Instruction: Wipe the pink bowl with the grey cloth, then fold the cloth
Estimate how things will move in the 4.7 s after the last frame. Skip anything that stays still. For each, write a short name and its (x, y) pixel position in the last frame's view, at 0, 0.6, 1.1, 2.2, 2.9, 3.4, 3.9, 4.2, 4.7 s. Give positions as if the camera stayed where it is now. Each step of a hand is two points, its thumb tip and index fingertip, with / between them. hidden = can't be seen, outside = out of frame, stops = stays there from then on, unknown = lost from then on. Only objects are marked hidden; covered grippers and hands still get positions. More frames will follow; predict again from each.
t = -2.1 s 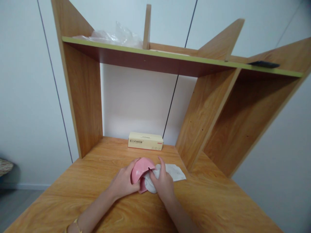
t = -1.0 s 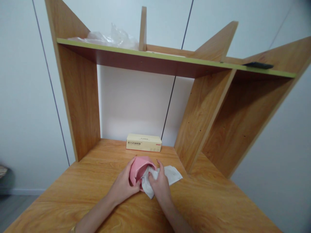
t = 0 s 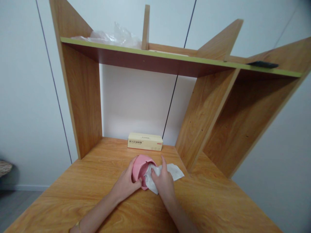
left hand: (140, 179)/(137, 156) (139, 185)/(143, 159) (142, 176)/(138, 156) (146, 182)/(138, 157) (142, 181)/(139, 156) (142, 183)/(139, 158) (144, 177)/(137, 156) (142, 179)/(138, 158) (139, 184)/(142, 158)

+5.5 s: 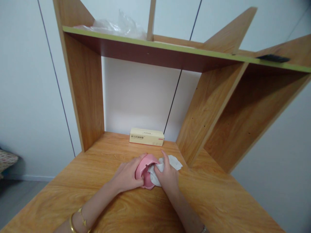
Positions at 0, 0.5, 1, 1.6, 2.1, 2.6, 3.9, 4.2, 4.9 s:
pink bowl: (147, 170) (147, 165) (146, 169) (150, 164) (146, 170) (150, 164) (147, 167) (146, 170) (148, 167)
left hand: (143, 179)/(146, 155) (146, 174)/(140, 150) (142, 179)/(146, 154) (148, 173)/(144, 151) (143, 177)/(148, 156) (149, 176)/(141, 152) (144, 177)/(143, 153) (141, 177)/(144, 153) (145, 176)/(143, 152)

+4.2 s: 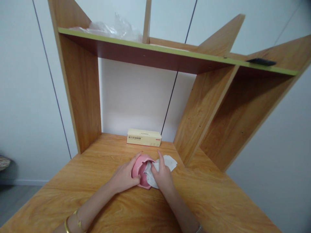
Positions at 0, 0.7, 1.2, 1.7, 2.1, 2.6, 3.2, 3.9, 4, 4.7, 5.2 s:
pink bowl: (143, 170) (145, 167) (144, 169) (145, 172) (147, 164) (146, 170) (145, 166) (144, 171) (144, 170) (145, 171) (147, 165)
left hand: (139, 177)/(141, 153) (142, 177)/(140, 153) (143, 176)/(140, 154) (140, 180)/(142, 156) (146, 173)/(137, 153) (143, 179)/(142, 154) (145, 174)/(138, 153) (139, 177)/(140, 155) (141, 171)/(138, 152) (141, 182)/(143, 157) (148, 176)/(139, 154)

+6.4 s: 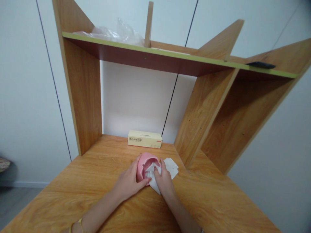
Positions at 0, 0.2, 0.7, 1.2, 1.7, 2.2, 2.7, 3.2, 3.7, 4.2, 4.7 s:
pink bowl: (148, 168) (144, 169) (145, 175) (146, 169) (145, 173) (144, 172) (144, 175) (147, 167) (144, 174) (148, 166) (145, 171)
left hand: (147, 176)/(140, 155) (143, 178)/(140, 157) (142, 183)/(145, 159) (144, 180)/(139, 156) (141, 183)/(144, 159) (140, 179)/(141, 157) (143, 177)/(141, 154) (146, 176)/(140, 154) (141, 182)/(145, 158) (147, 177)/(138, 155) (144, 181)/(144, 157)
right hand: (157, 169)/(159, 158) (153, 170)/(160, 157) (155, 169)/(161, 154) (155, 171)/(160, 157) (155, 168)/(161, 152) (151, 172)/(157, 156) (153, 169)/(157, 157) (155, 170)/(159, 158) (154, 169)/(159, 154) stops

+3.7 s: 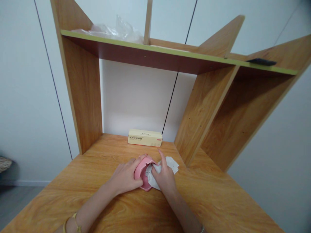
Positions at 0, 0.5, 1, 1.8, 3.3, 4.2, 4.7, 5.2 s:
pink bowl: (144, 172) (149, 164) (146, 169) (145, 167) (137, 161) (149, 156) (170, 160) (171, 160)
light grey cloth: (161, 171) (161, 172) (160, 172) (159, 172) (163, 171) (147, 184) (145, 182) (143, 183)
left hand: (141, 180)/(146, 156) (148, 175)/(138, 153) (145, 178)/(145, 155) (143, 167)/(136, 148) (131, 156)/(133, 156) unknown
right hand: (154, 167)/(159, 152) (157, 166)/(162, 154) (154, 166)/(162, 152) (155, 167)/(159, 154) (168, 163)/(167, 165) (159, 155)/(155, 157) (179, 160)/(177, 161) (163, 166)/(164, 173)

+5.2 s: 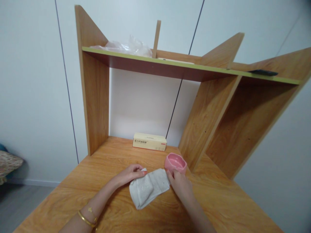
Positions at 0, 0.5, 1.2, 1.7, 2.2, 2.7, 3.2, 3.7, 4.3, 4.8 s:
light grey cloth: (149, 186) (141, 177) (140, 176) (141, 176) (141, 177) (142, 176) (140, 172) stops
left hand: (147, 173)/(144, 177) (125, 158)/(125, 161) (122, 162)/(123, 164) (125, 165)/(126, 166) (126, 172)/(128, 169) (120, 178)/(124, 170) (120, 155)/(120, 155) (119, 155)/(119, 151) (112, 176)/(118, 175) (114, 169)/(114, 171)
right hand: (168, 170)/(169, 177) (168, 178)/(167, 180) (160, 185)/(159, 180) (164, 182)/(162, 181) (160, 190)/(159, 183) (166, 176)/(164, 176) (166, 167)/(165, 168) (163, 174)/(159, 168) (167, 187)/(164, 184) (172, 181)/(167, 183)

